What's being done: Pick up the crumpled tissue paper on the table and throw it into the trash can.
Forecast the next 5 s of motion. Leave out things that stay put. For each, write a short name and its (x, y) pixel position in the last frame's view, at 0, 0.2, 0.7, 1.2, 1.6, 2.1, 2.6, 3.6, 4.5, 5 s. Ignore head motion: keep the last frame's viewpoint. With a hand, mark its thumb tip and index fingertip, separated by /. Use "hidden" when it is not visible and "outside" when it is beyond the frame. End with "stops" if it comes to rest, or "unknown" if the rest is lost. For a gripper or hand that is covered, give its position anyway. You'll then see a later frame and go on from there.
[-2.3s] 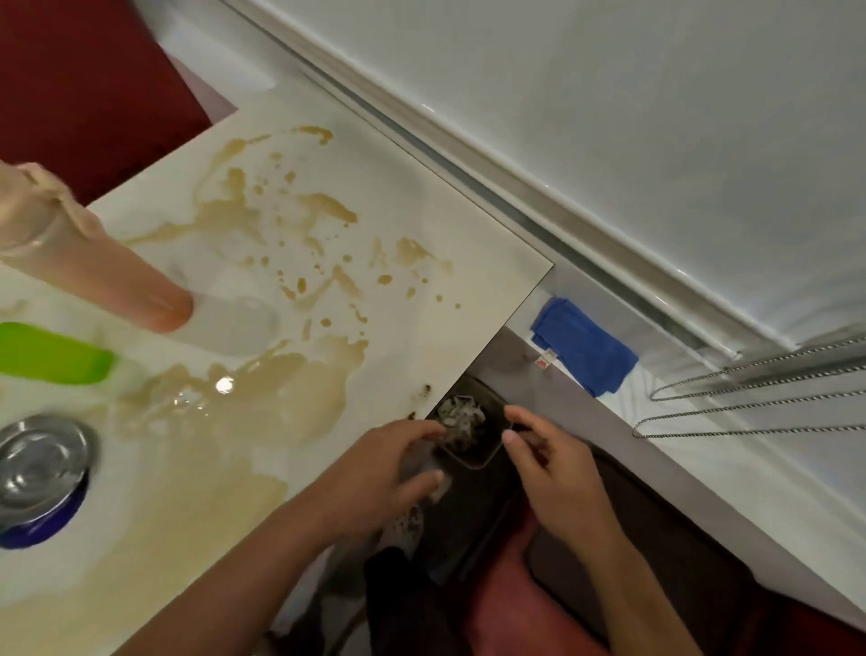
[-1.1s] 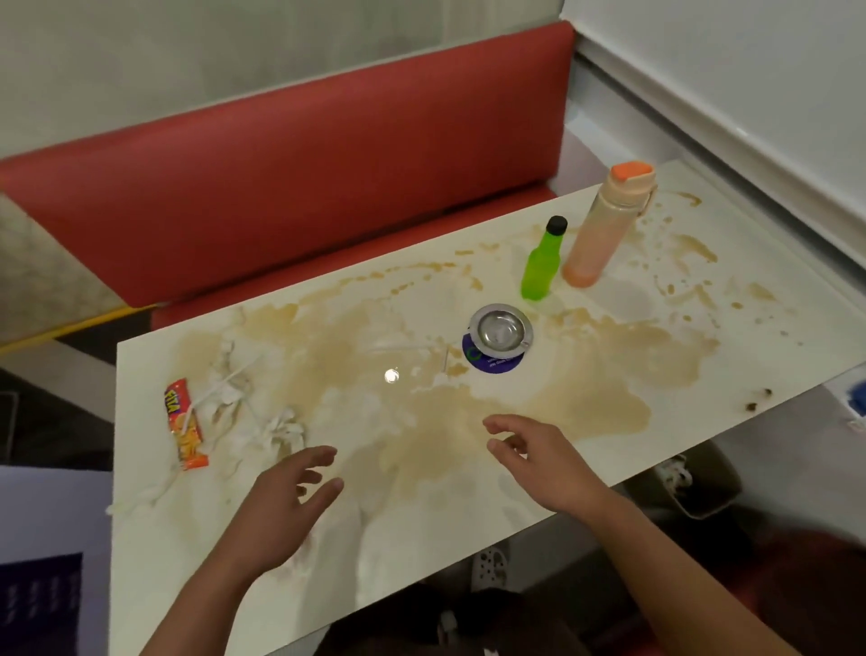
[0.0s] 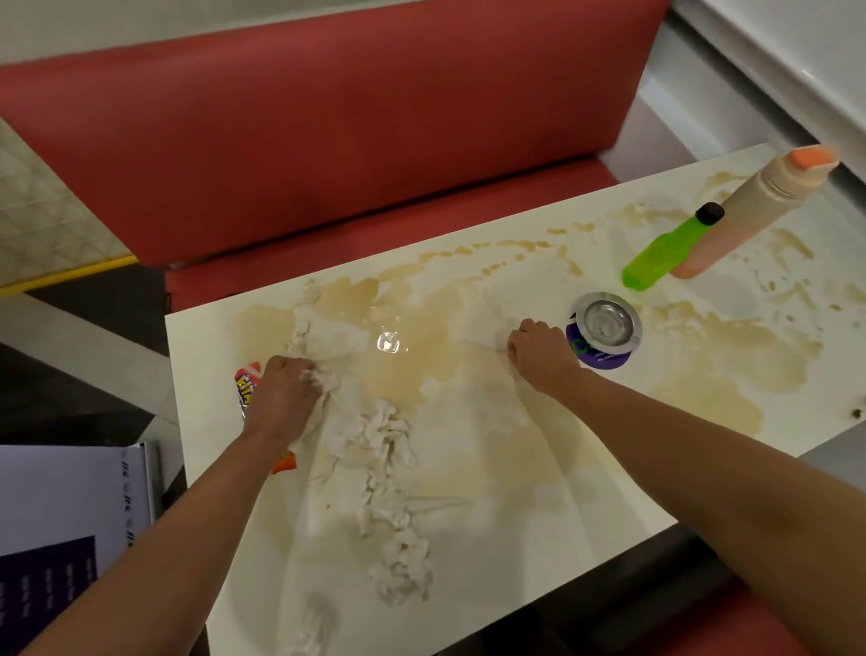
crumpled white tissue: (319, 385) (317, 390) (325, 392) (373, 371) (487, 369) (710, 388) outside outside (824, 451) hidden
clear plastic straw: (480, 348) (472, 356) (440, 394) (501, 401) (627, 406) (825, 449) outside outside hidden hidden
left hand: (315, 389)/(314, 373) (319, 392)/(303, 361) (321, 390)/(320, 375) (365, 374)/(358, 366) (487, 362)/(477, 358) (703, 370)/(704, 370) outside outside (831, 460)/(822, 442) outside
right hand: (519, 343)/(519, 349) (494, 361)/(497, 366) (461, 412)/(460, 414) (522, 429)/(521, 431) (644, 432)/(650, 433) (844, 453)/(857, 457) outside outside outside outside

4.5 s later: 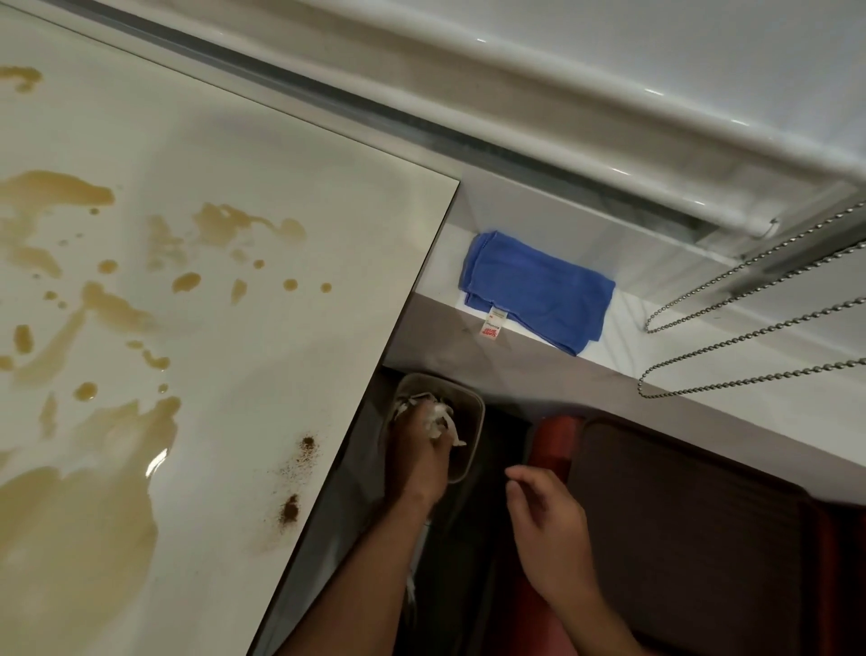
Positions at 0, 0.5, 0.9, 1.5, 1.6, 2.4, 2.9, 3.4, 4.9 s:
left hand: (450, 430)/(435, 402) (481, 549)/(460, 481) outside unknown
right hand: (511, 487)/(502, 475) (548, 613)/(540, 598) unknown

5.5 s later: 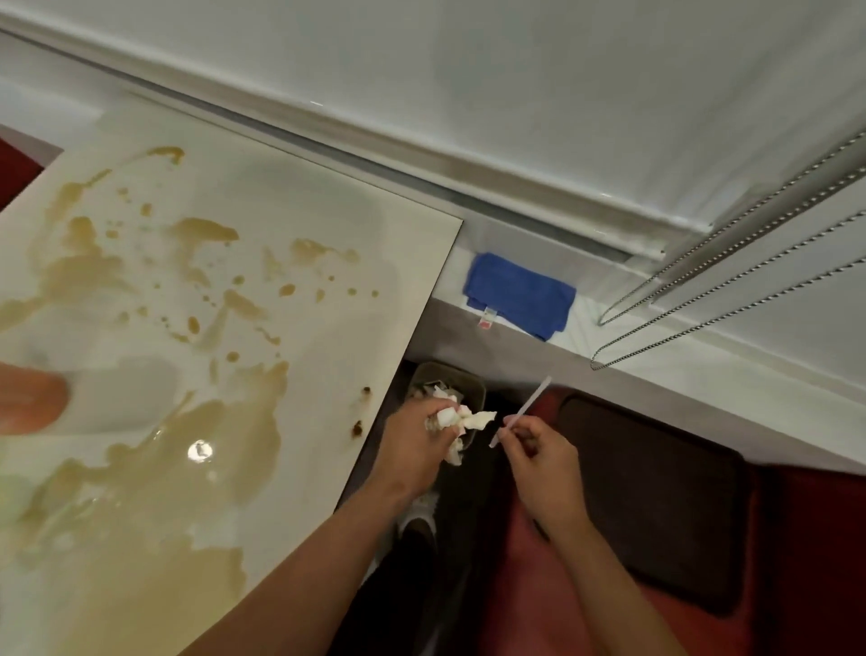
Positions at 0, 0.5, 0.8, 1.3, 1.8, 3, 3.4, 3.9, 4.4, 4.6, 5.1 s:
crumpled white tissue: (459, 425) (449, 393) (447, 389) (459, 391) hidden hidden hidden hidden hidden hidden hidden
clear plastic straw: (521, 411) (490, 387) hidden hidden hidden hidden hidden hidden hidden hidden hidden
left hand: (454, 428)/(458, 408) (441, 400)/(446, 387) (437, 397)/(440, 380) (461, 394)/(458, 378) (467, 414)/(465, 390) outside outside outside outside outside outside
right hand: (503, 433)/(500, 427) (478, 402)/(474, 394) (475, 404)/(482, 384) (494, 419)/(491, 406) (495, 412)/(491, 398) outside outside outside outside outside outside

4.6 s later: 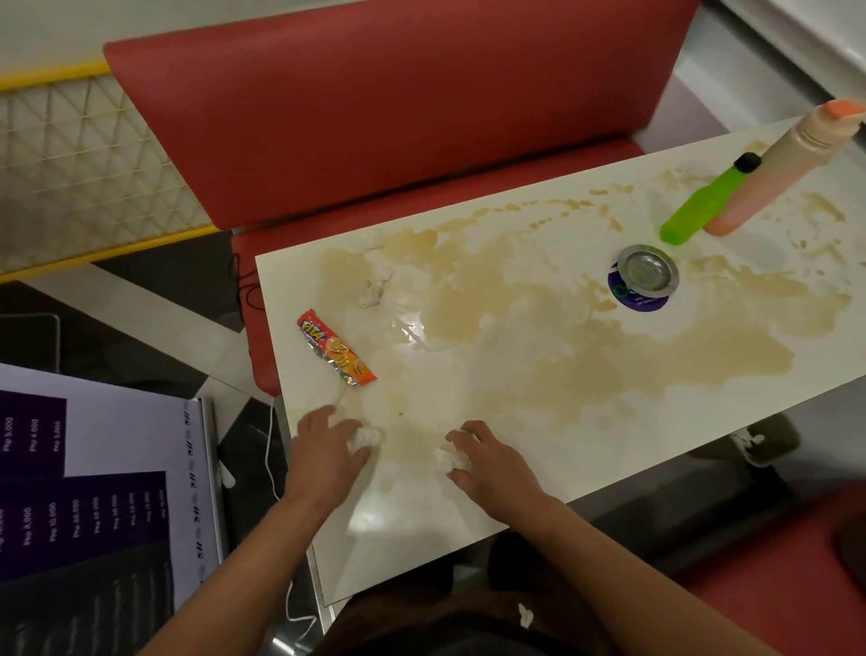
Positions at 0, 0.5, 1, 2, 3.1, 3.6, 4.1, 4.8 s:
crumpled white tissue: (451, 457) (461, 425) (539, 416) outside (847, 432) hidden hidden hidden
small crumpled white tissue: (365, 438) (350, 421) (437, 409) (833, 412) (801, 419) (796, 421) hidden hidden
left hand: (369, 446)/(358, 425) (352, 426)/(345, 424) (455, 421)/(450, 399) outside (833, 414)/(823, 413) (820, 417)/(813, 411) outside (824, 406)/(828, 389)
right hand: (449, 467)/(451, 439) (454, 439)/(455, 403) (526, 427)/(524, 395) outside (852, 424)/(857, 420) (853, 418)/(853, 412) outside outside

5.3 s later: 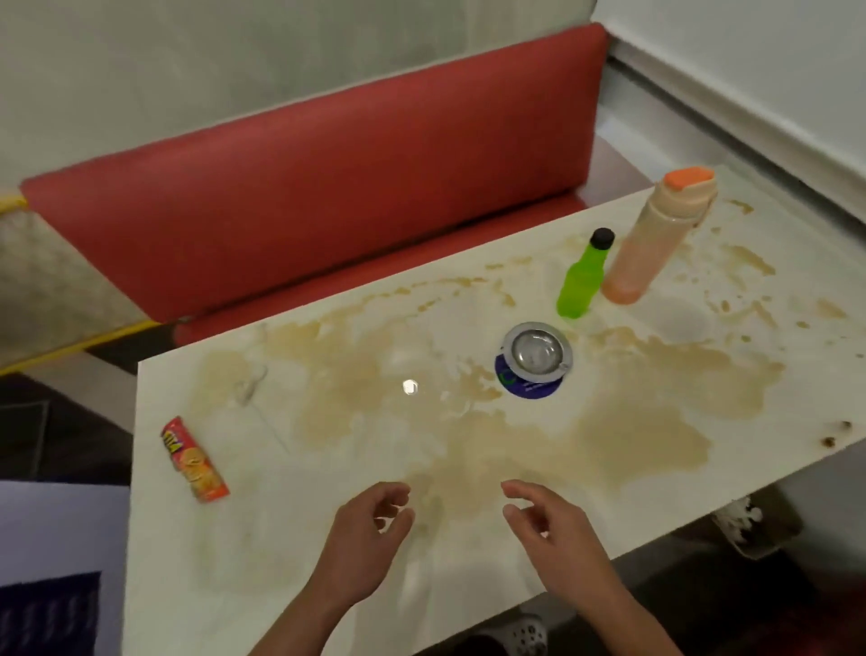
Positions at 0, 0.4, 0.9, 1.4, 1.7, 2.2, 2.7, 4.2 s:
clear plastic straw: (273, 430) (273, 430) (273, 430) (274, 437) (274, 442) (282, 402) (220, 340) (437, 406)
red-orange snack wrapper: (193, 460) (193, 460) (192, 454) (199, 441) (198, 418) (252, 376) (203, 419) (267, 433)
left hand: (410, 514)/(412, 495) (250, 517)/(243, 500) (215, 450)/(167, 448) (198, 459)/(193, 467) (191, 438)/(196, 443) (241, 398)/(240, 396) (199, 445)/(192, 442) (275, 444)/(247, 448)
right hand: (506, 509)/(497, 484) (364, 501)/(357, 483) (256, 439)/(274, 424) (290, 493)/(282, 487) (292, 473)/(303, 481) (291, 429)/(290, 433) (235, 349)/(243, 349) (424, 447)/(427, 448)

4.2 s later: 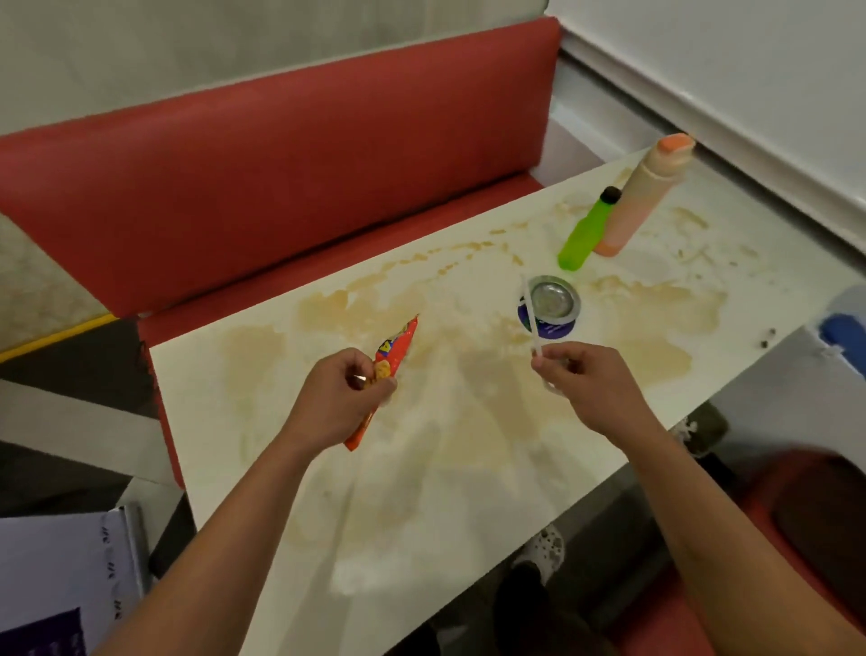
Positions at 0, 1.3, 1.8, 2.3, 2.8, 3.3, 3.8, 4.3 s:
clear plastic straw: (533, 329) outside (865, 388) (768, 383) hidden hidden hidden hidden
red-orange snack wrapper: (383, 372) (708, 365) (747, 400) (701, 417) (687, 413) (707, 412) (685, 438) (685, 438)
left hand: (394, 380)/(370, 386) (797, 354)/(781, 354) (833, 383)/(824, 375) (768, 399)/(764, 381) (754, 393)/(729, 371) (775, 396)/(729, 361) (776, 409)/(755, 387) (828, 377)/(824, 355)
right hand: (536, 360)/(534, 362) outside (852, 404)/(849, 403) (767, 407)/(761, 405) (764, 400)/(762, 392) (812, 420)/(818, 410) (815, 416)/(816, 406) outside

